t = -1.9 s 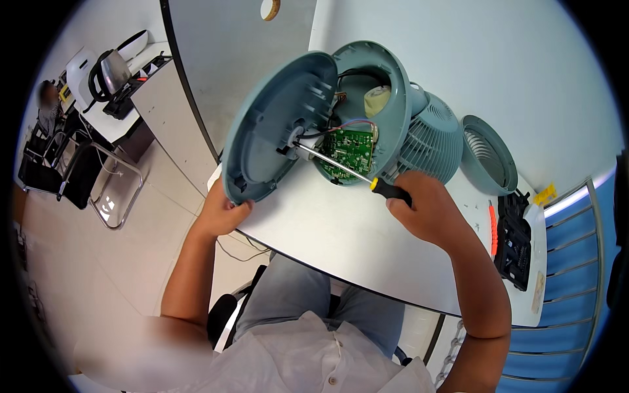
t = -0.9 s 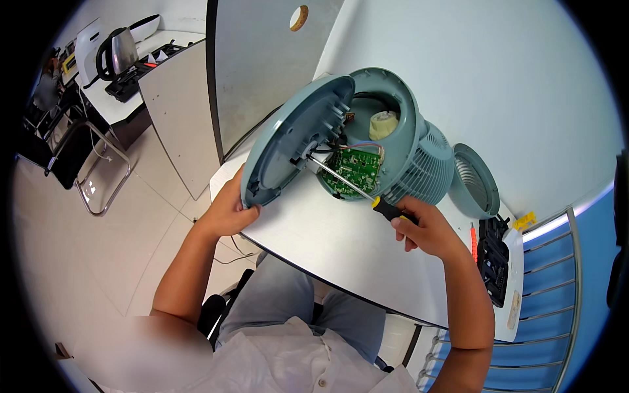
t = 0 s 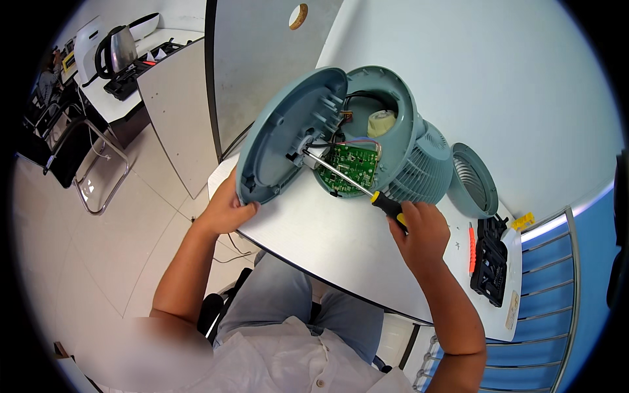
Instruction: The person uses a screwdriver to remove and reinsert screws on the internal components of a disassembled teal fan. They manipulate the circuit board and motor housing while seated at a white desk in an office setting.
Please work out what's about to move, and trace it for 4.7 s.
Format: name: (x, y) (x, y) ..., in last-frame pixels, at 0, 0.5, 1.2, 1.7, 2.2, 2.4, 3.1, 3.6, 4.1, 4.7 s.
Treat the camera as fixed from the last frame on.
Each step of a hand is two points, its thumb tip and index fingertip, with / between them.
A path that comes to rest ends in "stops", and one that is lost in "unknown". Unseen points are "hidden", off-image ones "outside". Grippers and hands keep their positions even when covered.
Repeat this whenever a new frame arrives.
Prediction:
black and yellow screwdriver: (375, 197) (372, 206) (373, 212) (377, 207) (381, 204) (377, 209) (378, 207) (383, 203) (385, 200) (380, 208)
round teal fan base cover: (289, 136) (293, 140) (298, 141) stops
left hand: (251, 208)/(256, 157) (254, 211)/(264, 162) stops
right hand: (389, 221)/(403, 206) (392, 222)/(389, 225) (387, 226)/(385, 233) (393, 228)/(395, 221) (388, 227)/(401, 215) (383, 230)/(395, 220) (390, 228)/(395, 215) (395, 221)/(408, 209) (396, 225)/(405, 207) (394, 232)/(399, 221)

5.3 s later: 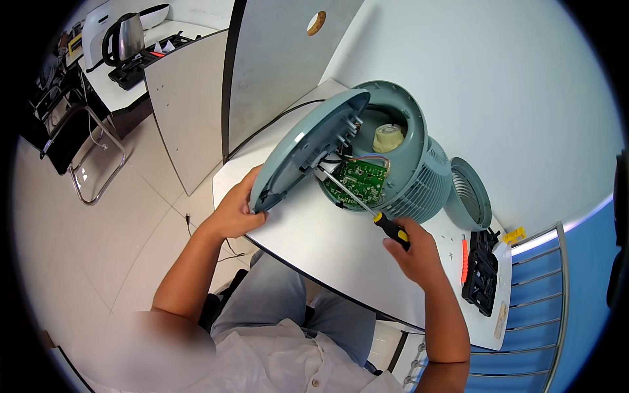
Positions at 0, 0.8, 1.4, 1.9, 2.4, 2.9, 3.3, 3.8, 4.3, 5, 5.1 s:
right hand: (385, 245)/(395, 230) (396, 236)/(386, 238) (382, 242)/(395, 233) (384, 246)/(398, 232) (390, 243)/(402, 226) (385, 246)/(397, 228) (385, 249)/(399, 237) (389, 242)/(403, 229) (388, 252)/(398, 233) (389, 250)/(396, 233) (392, 247)/(400, 229)

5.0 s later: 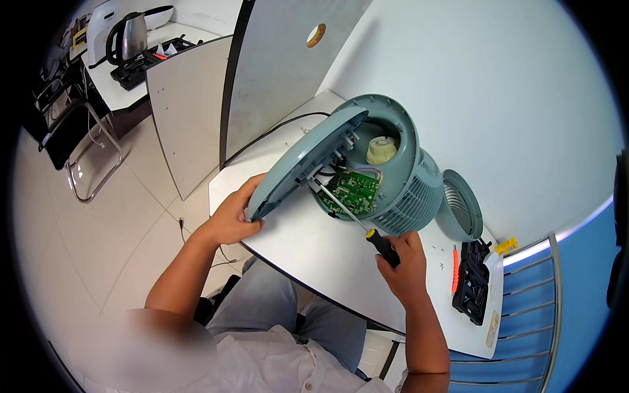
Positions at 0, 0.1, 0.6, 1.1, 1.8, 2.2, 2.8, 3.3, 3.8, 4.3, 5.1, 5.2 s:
black and yellow screwdriver: (370, 233) (371, 233) (370, 235) (372, 239) (415, 292) (413, 296) (427, 305) (441, 302) (445, 303) (448, 303) (435, 298) (431, 296)
round teal fan base cover: (305, 162) (305, 162) (307, 163) (306, 163) (331, 185) (342, 189) (342, 189) (342, 189) (342, 189) (342, 189) (342, 189) (335, 186)
small metal screw: hidden hidden hidden hidden (395, 238) (397, 246) (419, 253) hidden hidden hidden hidden hidden
left hand: (257, 225)/(272, 175) (258, 225)/(273, 176) (259, 225)/(273, 176) (259, 225)/(273, 176) (269, 230)/(272, 179) (283, 264)/(266, 232) (414, 259)/(406, 257) (422, 245)/(417, 237) (424, 238)/(426, 237) (434, 255)/(453, 243) (294, 239)/(304, 196) (284, 221)/(298, 179)
right hand: (379, 259)/(387, 243) (382, 256)/(390, 239) (378, 258)/(390, 246) (380, 262)/(393, 251) (414, 312)/(424, 306) (415, 314)/(423, 310) (427, 322)/(432, 319) (434, 318)/(439, 316) (436, 318)/(441, 317) (439, 317)/(444, 316) (426, 313)/(426, 309) (424, 312)/(424, 307)

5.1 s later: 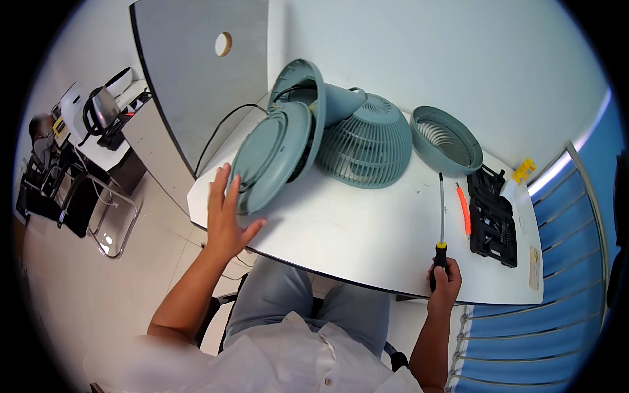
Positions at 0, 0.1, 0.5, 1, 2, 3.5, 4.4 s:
black and yellow screwdriver: (441, 246) (435, 244) (369, 237) (308, 180) (295, 142) (302, 136) (305, 141)
round teal fan base cover: (270, 158) (272, 157) (243, 126) (227, 135) (218, 135) stops
left hand: (259, 219)/(239, 175) (250, 207)/(238, 164) (216, 154)/(211, 131) (204, 163)/(199, 138) (205, 180)/(206, 140) (208, 185)/(212, 147) (206, 190)/(210, 148)
right hand: (435, 266)/(436, 261) (431, 265)/(431, 260) (376, 262)/(384, 250) (330, 210)/(331, 183) (326, 154)/(320, 139) (337, 149)/(325, 129) (339, 143)/(345, 134)

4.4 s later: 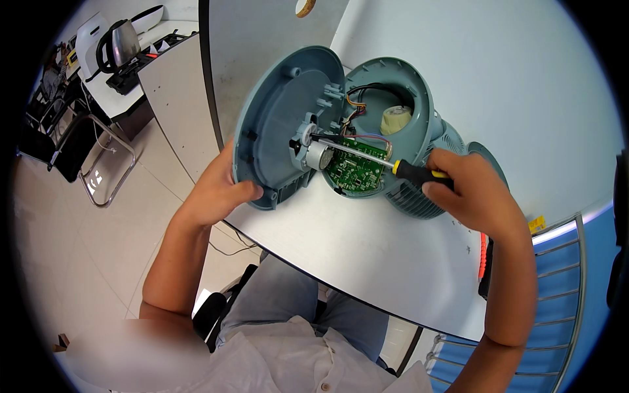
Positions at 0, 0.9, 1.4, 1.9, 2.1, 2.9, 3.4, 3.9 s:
right hand: (434, 186)/(444, 179) (422, 193)/(437, 186) (421, 190)/(434, 182) (431, 185)/(434, 173) (431, 180)/(434, 169) (423, 195)/(433, 182) (425, 188)/(433, 177) (429, 188)/(435, 175)

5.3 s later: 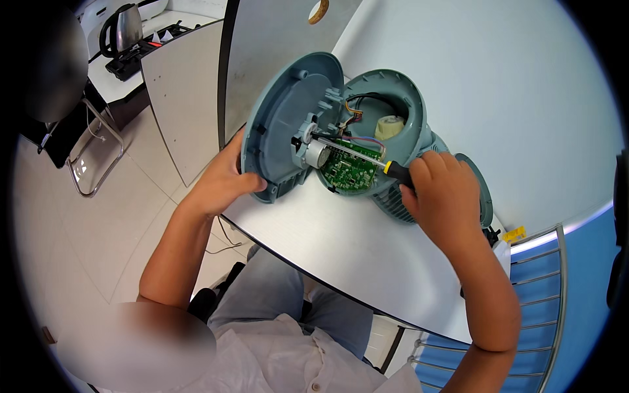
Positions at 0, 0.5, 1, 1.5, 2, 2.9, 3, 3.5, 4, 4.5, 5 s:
right hand: (408, 186)/(419, 180) (414, 189)/(422, 182) (412, 191)/(422, 172) (423, 182)/(428, 163) (420, 190)/(425, 176) (413, 192)/(425, 181) (416, 194)/(425, 179) (417, 194)/(425, 177) (415, 197)/(423, 180) (425, 194)/(426, 167) (424, 193)/(427, 171)

